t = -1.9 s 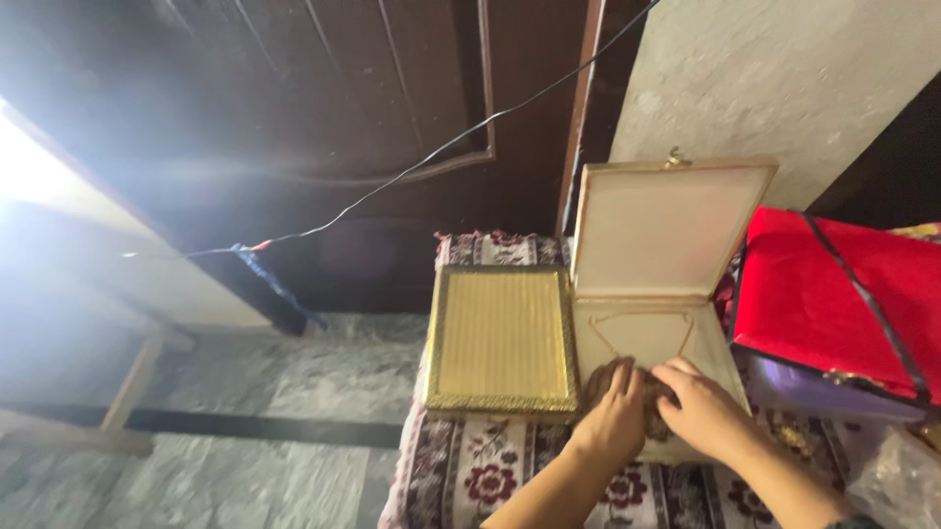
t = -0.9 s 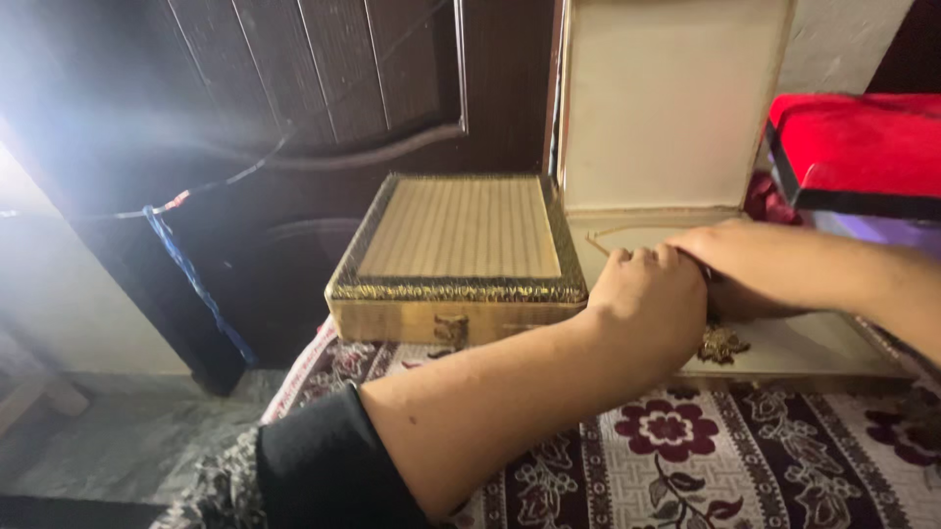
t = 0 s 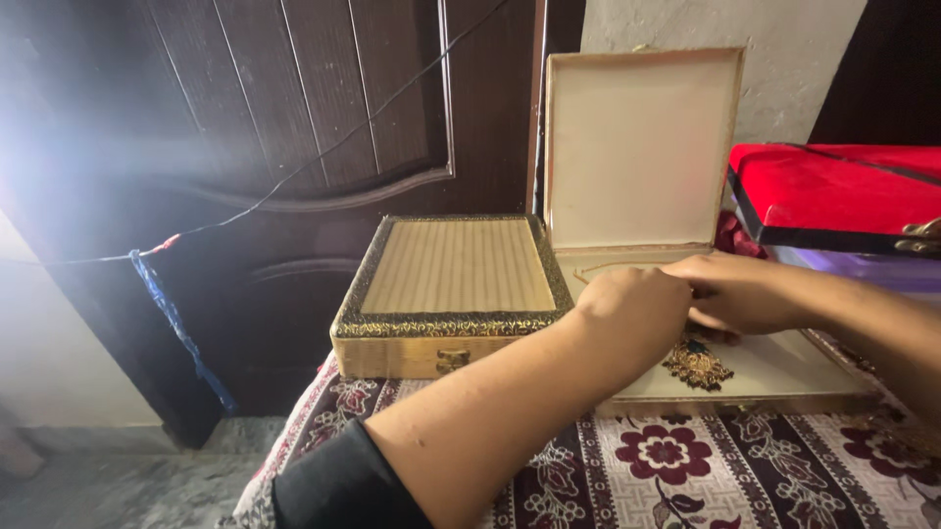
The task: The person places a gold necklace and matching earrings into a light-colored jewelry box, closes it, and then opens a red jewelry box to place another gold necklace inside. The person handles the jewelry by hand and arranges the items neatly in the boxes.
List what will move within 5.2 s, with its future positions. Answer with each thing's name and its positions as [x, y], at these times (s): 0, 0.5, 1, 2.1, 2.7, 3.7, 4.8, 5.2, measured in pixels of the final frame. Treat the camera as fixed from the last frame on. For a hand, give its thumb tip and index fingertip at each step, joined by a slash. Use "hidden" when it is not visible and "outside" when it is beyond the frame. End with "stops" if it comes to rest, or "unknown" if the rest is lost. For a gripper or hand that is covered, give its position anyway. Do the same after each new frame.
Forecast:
gold pendant necklace: [695, 360] [710, 358] [716, 356] [704, 360] [699, 361] [702, 360] [671, 303] [671, 303]
red velvet jewelry box: [841, 194] [841, 194] [841, 194] [841, 194] [841, 194] [841, 194] [923, 212] [927, 201]
clear plastic container with purple lid: [860, 276] [860, 276] [860, 276] [860, 276] [860, 276] [860, 276] [919, 313] [918, 308]
left hand: [660, 318]/[658, 317] [650, 311]/[652, 308] [661, 303]/[659, 304] [667, 310]/[664, 288] [681, 321]/[679, 294] [682, 319]/[682, 302] [820, 198]/[802, 239] [828, 188]/[799, 239]
right hand: [687, 316]/[663, 315] [678, 304]/[651, 294] [679, 311]/[656, 289] [665, 304]/[646, 285] [675, 298]/[651, 285] [681, 301]/[668, 300] outside outside

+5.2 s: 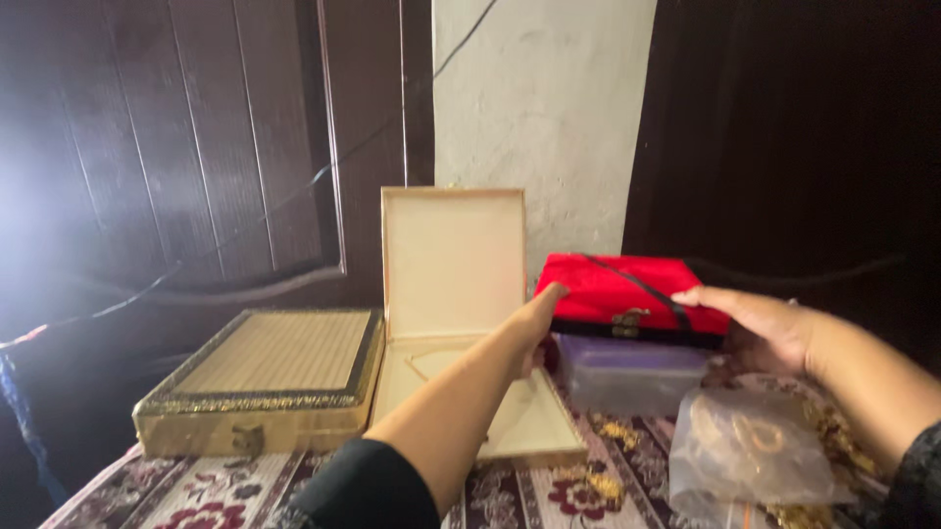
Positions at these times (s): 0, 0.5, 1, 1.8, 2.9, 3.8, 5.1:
red velvet jewelry box: [626, 295] [625, 294] [733, 273] [779, 288] [728, 276] stops
clear plastic container with purple lid: [629, 373] [624, 376] [742, 352] [797, 359] [773, 346] stops
maroon cloth pouch: [529, 333] [529, 333] [529, 333] [529, 333] [529, 333] [591, 358] [399, 307]
left hand: [568, 287]/[567, 325] [574, 295]/[592, 313] [693, 270]/[663, 290] [763, 283]/[736, 306] [515, 323]/[505, 301] [525, 368]/[542, 362] [452, 383]/[478, 365]
right hand: [680, 294]/[669, 311] [690, 293]/[675, 308] [817, 273]/[791, 285] [883, 281]/[858, 290] [585, 276]/[585, 261] [623, 342]/[610, 323] [622, 397]/[599, 395]

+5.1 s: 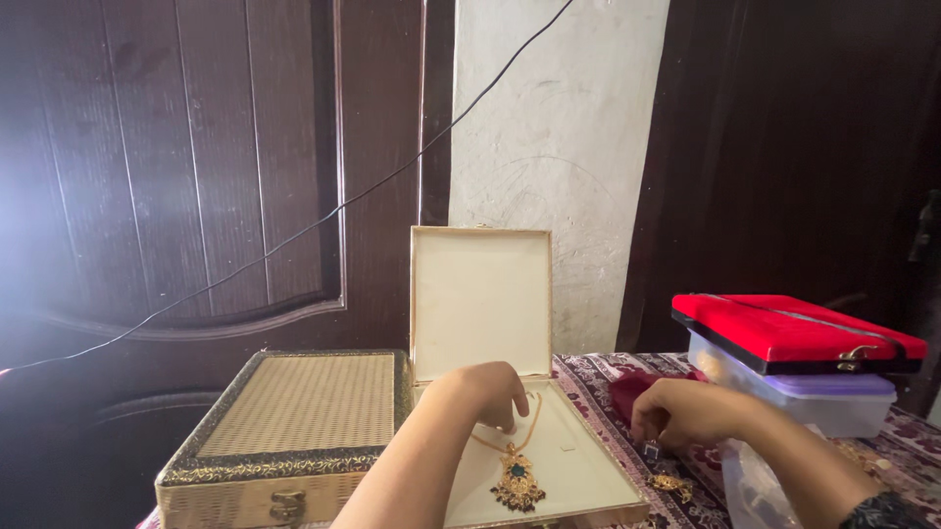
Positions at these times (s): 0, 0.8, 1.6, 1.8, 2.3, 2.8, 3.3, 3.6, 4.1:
gold dangling earring: [669, 483] [669, 483] [571, 448] [547, 439] [491, 419] [495, 403] [495, 410] [494, 412] [494, 399]
left hand: [502, 435]/[524, 415] [510, 438]/[530, 410] [566, 414]/[576, 390] [555, 349]/[564, 343] [502, 408]/[502, 401] [483, 420]/[494, 401] [480, 401]/[484, 393] [481, 401]/[490, 388] [489, 368]/[490, 355]
right hand: [673, 447]/[647, 444] [645, 448]/[625, 434] [610, 390]/[596, 392] [541, 324]/[533, 321] [510, 392]/[501, 386] [508, 404]/[494, 393] [509, 399]/[505, 406] [507, 407]/[491, 399] [502, 392]/[494, 387]

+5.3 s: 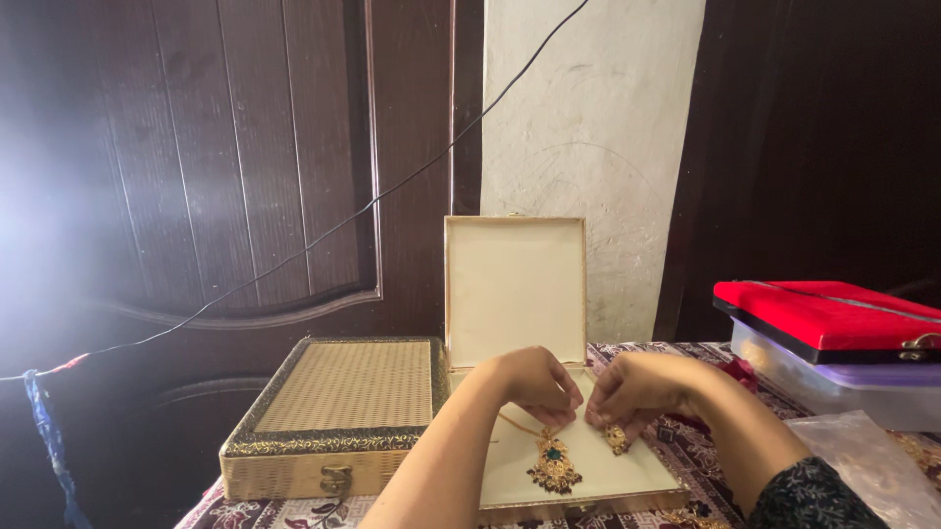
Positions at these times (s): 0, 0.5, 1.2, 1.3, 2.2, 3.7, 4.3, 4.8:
gold dangling earring: [701, 521] [701, 521] [701, 521] [701, 521] [701, 521] [701, 521] [596, 457] [507, 403]
left hand: [569, 405]/[574, 407] [575, 414]/[582, 406] [583, 428]/[580, 411] [589, 438]/[577, 415] [597, 485]/[580, 424] [649, 451]/[649, 434] [670, 459]/[678, 446] [501, 389]/[499, 379]
right hand: [601, 422]/[593, 421] [603, 423]/[597, 416] [596, 424]/[601, 421] [595, 424]/[599, 419] [608, 428]/[605, 426] [637, 414]/[642, 420] [613, 393]/[600, 385] [520, 377]/[501, 400]

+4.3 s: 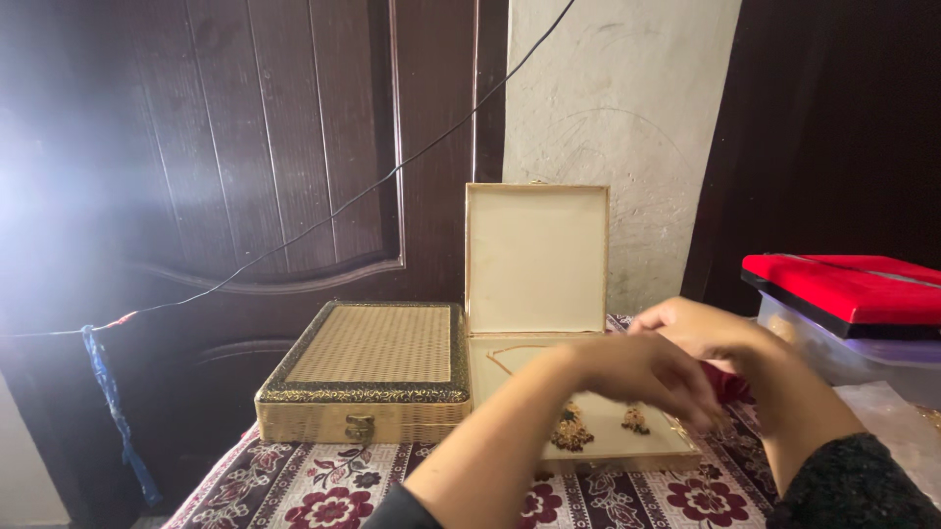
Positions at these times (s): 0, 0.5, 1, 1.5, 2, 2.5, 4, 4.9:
gold dangling earring: [622, 424] [533, 365] [516, 408] [506, 424] [514, 419] [514, 414] stops
left hand: [694, 428]/[704, 416] [524, 354]/[522, 345] [511, 361]/[504, 359] [507, 347]/[509, 352] [497, 375]/[506, 372] [495, 376]/[490, 364] [495, 366]/[487, 358] [493, 390]/[490, 347]
right hand: [638, 362]/[624, 354] [543, 343]/[524, 365] [530, 391]/[516, 394] [526, 395]/[510, 398] [540, 393]/[513, 381] [541, 388]/[515, 382] [519, 393]/[505, 391] [516, 396]/[501, 392]

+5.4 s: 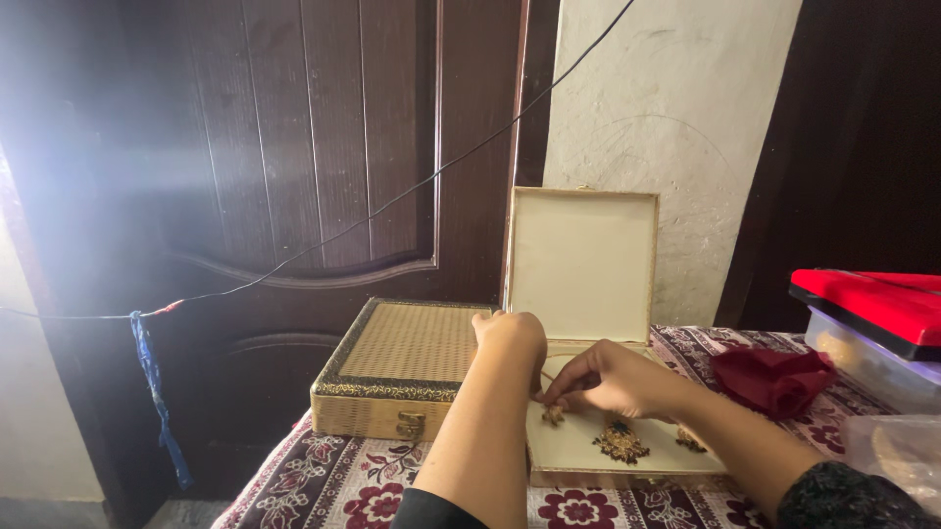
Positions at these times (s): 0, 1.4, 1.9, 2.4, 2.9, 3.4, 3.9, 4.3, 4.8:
gold dangling earring: [553, 414] hidden [560, 449] [578, 437] [580, 438] [578, 436] [575, 434] [575, 431] [571, 423]
left hand: [536, 399]/[528, 351] [540, 398]/[526, 362] [541, 400]/[524, 359] [542, 402]/[525, 372] [543, 404]/[538, 384] [551, 419]/[537, 404] [553, 404]/[545, 391] [553, 405]/[547, 396] [537, 386]/[534, 372]
right hand: [561, 407]/[540, 401] [554, 441]/[556, 421] [548, 454]/[561, 439] [575, 407]/[570, 402] [576, 420]/[569, 418] [586, 413]/[567, 414] [564, 413]/[560, 401] [568, 408]/[560, 403] [568, 401]/[556, 398]

